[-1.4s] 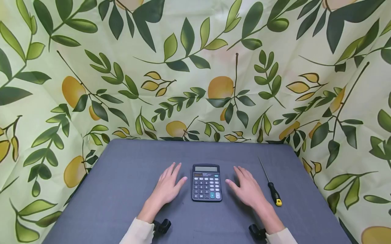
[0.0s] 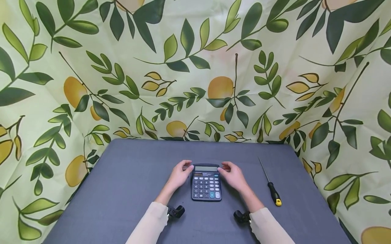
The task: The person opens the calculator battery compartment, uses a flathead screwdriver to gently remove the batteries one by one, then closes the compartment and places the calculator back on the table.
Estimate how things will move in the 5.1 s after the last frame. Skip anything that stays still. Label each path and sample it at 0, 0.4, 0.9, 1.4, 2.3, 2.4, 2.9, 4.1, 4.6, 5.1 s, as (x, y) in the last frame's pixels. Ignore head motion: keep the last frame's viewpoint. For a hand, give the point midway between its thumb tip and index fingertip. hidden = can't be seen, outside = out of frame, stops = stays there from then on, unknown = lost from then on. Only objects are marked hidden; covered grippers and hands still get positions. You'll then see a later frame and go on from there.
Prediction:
black desk calculator: (206, 182) (206, 183) (207, 182) (207, 179) (208, 171) (208, 171) (207, 171) (207, 171) (207, 171) (207, 167)
left hand: (194, 165) (196, 167) (195, 166) (197, 162) (198, 157) (198, 157) (198, 157) stops
right hand: (223, 167) (220, 168) (221, 167) (222, 163) stops

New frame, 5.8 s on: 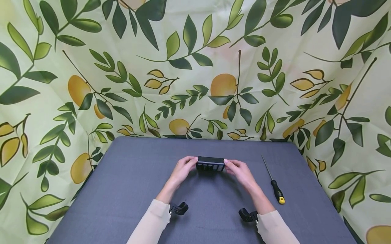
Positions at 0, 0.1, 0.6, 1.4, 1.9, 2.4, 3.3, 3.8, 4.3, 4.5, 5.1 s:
black desk calculator: (210, 164) (210, 164) (210, 164) (209, 172) (209, 175) (209, 176) stops
small black battery cover: hidden hidden hidden (209, 172) (209, 175) (209, 177) stops
left hand: (199, 160) (199, 160) (199, 162) (200, 170) (200, 175) (200, 177) (200, 178) stops
right hand: (228, 162) (228, 162) (226, 164) (223, 172) (223, 176) (223, 177) (224, 180) (224, 179) (218, 178) (215, 178) (213, 179)

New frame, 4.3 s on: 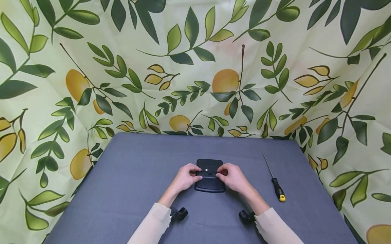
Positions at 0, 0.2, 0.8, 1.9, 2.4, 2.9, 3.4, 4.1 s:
left hand: (203, 176) (203, 176) (203, 176) (205, 176) (210, 175) (214, 177) stops

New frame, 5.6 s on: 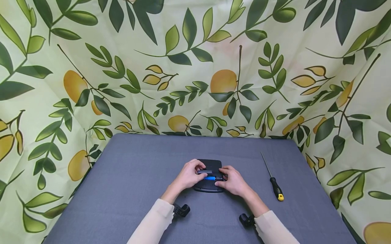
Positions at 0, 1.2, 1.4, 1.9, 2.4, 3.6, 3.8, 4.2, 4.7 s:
small black battery cover: (205, 171) (186, 168) (183, 168) (175, 167) (174, 165) (173, 164) stops
left hand: (208, 173) (189, 170) (185, 170) (178, 169) (176, 168) (175, 166) stops

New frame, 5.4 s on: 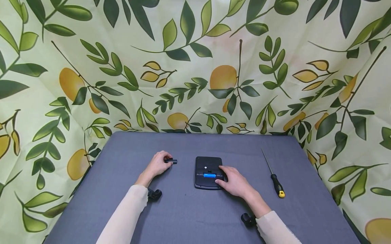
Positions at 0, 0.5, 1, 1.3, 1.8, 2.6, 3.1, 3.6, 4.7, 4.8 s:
left hand: (173, 162) (173, 162) (173, 162) (172, 162) (177, 162) (186, 168) (192, 171) (198, 172) (203, 174) (203, 174)

